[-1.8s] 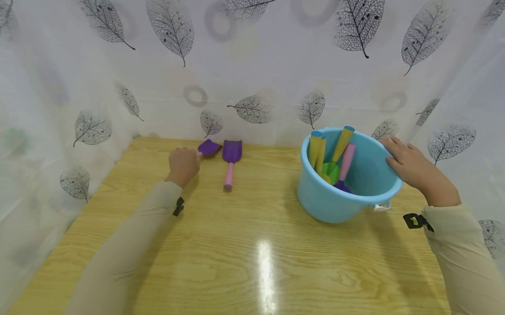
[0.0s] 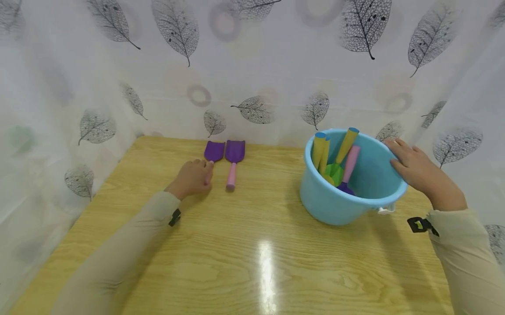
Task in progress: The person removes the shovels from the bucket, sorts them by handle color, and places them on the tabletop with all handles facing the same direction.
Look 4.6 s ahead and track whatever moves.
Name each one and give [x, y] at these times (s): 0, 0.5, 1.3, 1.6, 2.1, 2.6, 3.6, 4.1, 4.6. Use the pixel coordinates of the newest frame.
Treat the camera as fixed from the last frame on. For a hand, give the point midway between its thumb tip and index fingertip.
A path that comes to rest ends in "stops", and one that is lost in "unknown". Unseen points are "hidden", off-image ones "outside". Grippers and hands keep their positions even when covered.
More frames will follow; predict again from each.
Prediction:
purple shovel with pink handle: [211, 161] [211, 160] [210, 160] [210, 160] [210, 160] [209, 160] [217, 149] stops
left hand: [210, 175] [211, 180] [209, 179] [208, 180] [209, 179] [210, 178] [233, 164] [262, 158] [299, 156]

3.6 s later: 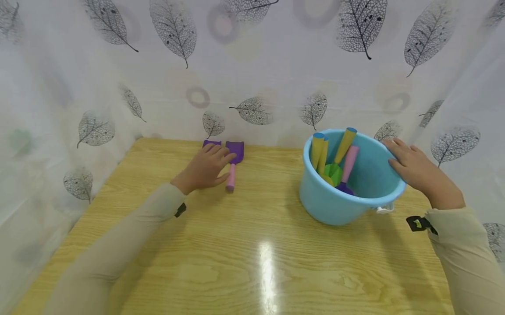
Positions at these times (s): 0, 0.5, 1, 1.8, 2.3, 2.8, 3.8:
left hand: [232, 165] [260, 158] [297, 156] [346, 153] [353, 160] [360, 171] [355, 168]

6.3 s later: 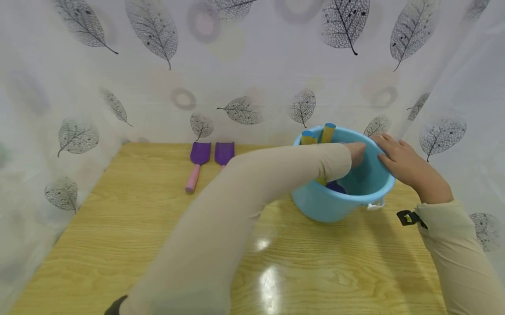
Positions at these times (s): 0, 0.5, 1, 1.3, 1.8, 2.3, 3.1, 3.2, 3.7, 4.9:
purple shovel with pink handle: [337, 184] [338, 183] [337, 184] [335, 184] [336, 175] [331, 167] [332, 152] [332, 152] [330, 151] [278, 120]

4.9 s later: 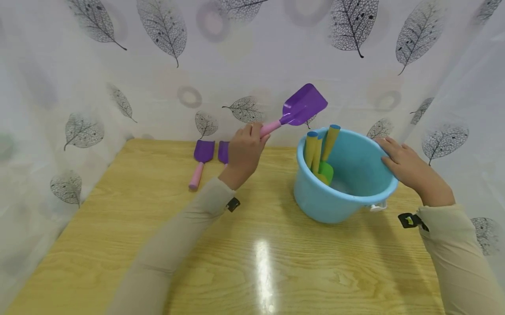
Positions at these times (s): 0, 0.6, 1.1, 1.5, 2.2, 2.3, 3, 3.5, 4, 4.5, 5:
purple shovel with pink handle: [285, 120] [262, 129] [246, 138] [246, 148] [250, 157] [250, 157] [250, 158] [250, 158] stops
left hand: [264, 131] [246, 140] [234, 151] [235, 159] [242, 164] [243, 165] [245, 167] [243, 171] [253, 172] [254, 179] [254, 179]

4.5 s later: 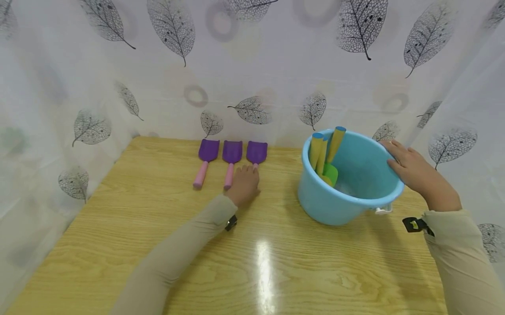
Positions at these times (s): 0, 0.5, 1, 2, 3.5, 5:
purple shovel with pink handle: [256, 162] [255, 162] [256, 162] [257, 179] stops
left hand: [258, 179] [259, 179] [260, 178] [280, 155] [342, 144] [343, 147]

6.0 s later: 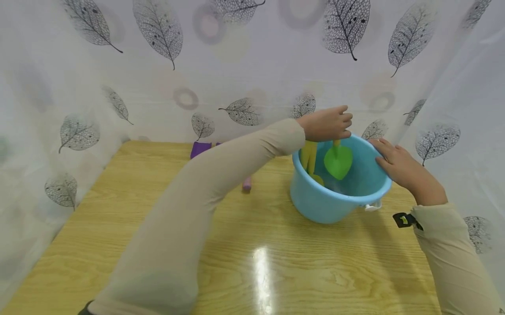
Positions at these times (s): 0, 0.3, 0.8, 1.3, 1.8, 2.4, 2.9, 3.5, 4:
green shovel with yellow handle: [337, 146] [341, 141] [335, 136] [322, 133] [306, 137] [278, 139] [250, 140] [218, 141] [193, 146]
left hand: [340, 129] [337, 123] [326, 119] [307, 124] [289, 130] [258, 137] [229, 140] [199, 141] [176, 148]

